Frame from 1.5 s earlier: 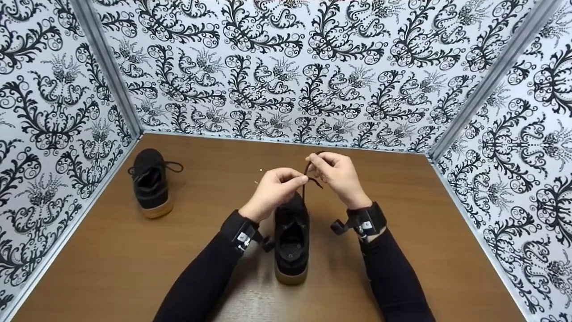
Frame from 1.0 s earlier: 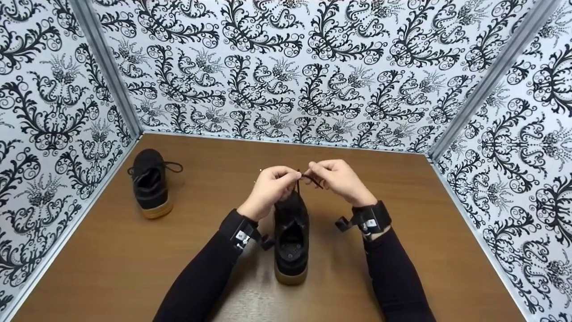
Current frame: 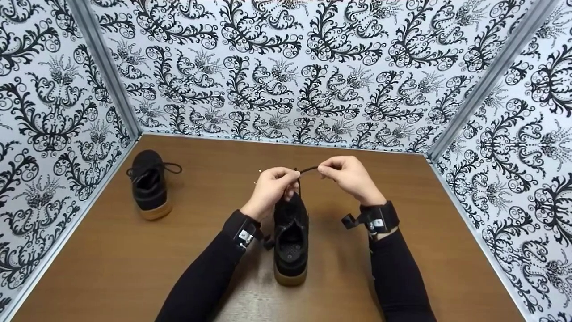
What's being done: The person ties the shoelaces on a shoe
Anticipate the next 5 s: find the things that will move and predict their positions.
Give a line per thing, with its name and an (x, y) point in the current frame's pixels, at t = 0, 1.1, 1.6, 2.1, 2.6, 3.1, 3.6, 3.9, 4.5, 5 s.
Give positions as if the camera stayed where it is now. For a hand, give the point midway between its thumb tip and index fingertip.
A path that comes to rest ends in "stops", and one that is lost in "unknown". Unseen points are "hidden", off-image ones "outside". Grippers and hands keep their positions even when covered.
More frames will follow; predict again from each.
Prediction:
black shoelace: (299, 179) (297, 179) (297, 182) (295, 183) (295, 183) (296, 185) (296, 185) (292, 182) (292, 197) (292, 212)
left hand: (302, 179) (299, 180) (297, 181) (297, 181) (296, 180) (297, 181) (295, 177) (289, 175) (277, 190) (268, 217)
right hand: (320, 171) (311, 185) (305, 188) (307, 192) (308, 197) (301, 208) (302, 206) (311, 203) (337, 200) (342, 205)

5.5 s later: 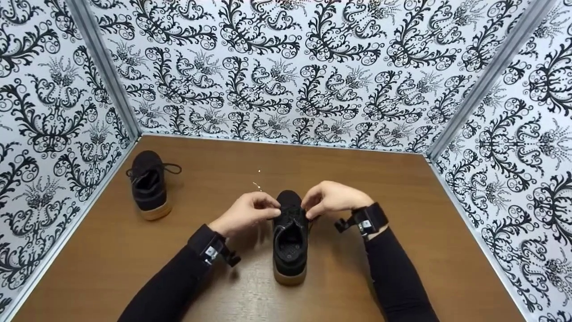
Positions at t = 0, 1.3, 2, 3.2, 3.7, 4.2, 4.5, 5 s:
left hand: (281, 213) (277, 231) (273, 229) (275, 225) (275, 234) (279, 224) stops
right hand: (305, 216) (313, 223) (318, 224) (320, 228) stops

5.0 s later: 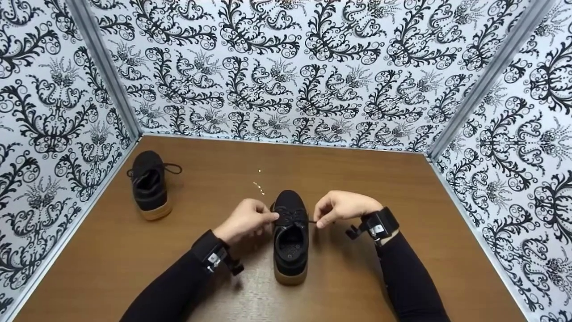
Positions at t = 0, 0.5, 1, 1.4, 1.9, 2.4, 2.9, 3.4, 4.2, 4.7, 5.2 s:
left hand: (277, 222) (283, 200) (283, 201) (282, 202) (278, 211) stops
right hand: (319, 228) (318, 226) (319, 226) (321, 228) (322, 229) (307, 200) (298, 201) (306, 189) (295, 193) (299, 205) (288, 218)

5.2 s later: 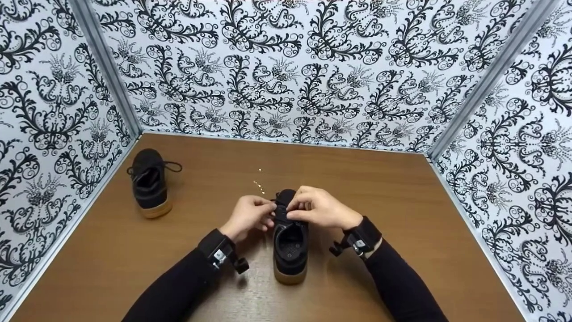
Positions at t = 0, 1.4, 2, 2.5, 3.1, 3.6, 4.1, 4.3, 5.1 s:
left hand: (279, 209) (278, 207) (266, 203) (265, 213) (263, 215) stops
right hand: (289, 217) (287, 225) (290, 225) (288, 224) (288, 222) (286, 227) (284, 229) (286, 226) (287, 221)

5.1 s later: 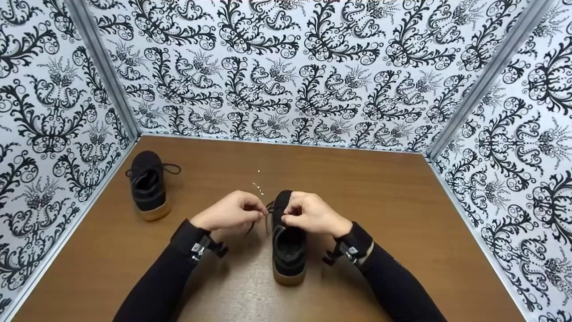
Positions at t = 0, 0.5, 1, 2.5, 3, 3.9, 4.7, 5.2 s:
black shoelace: (273, 211) (273, 211) (273, 214) (280, 222) (281, 224) (286, 228) stops
left hand: (265, 218) (263, 219) (264, 221) (271, 232) (275, 236) (284, 240) (273, 230) (284, 236)

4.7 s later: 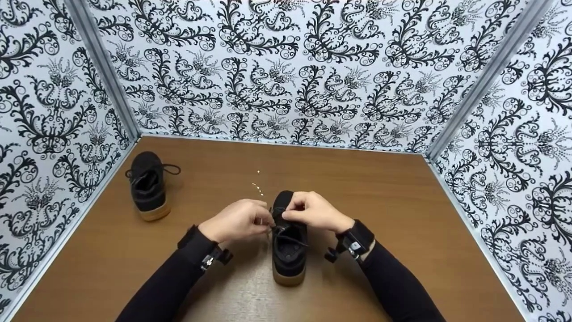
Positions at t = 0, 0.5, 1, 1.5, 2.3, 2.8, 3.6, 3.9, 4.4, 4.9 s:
left hand: (273, 231) (283, 237) (280, 233) (279, 232) (279, 231) (284, 233) (279, 223) (282, 220) (286, 221) (285, 227)
right hand: (286, 219) (286, 219) (286, 219) (286, 219) (286, 219) (286, 219) (289, 216) (294, 216) (291, 241) (296, 232)

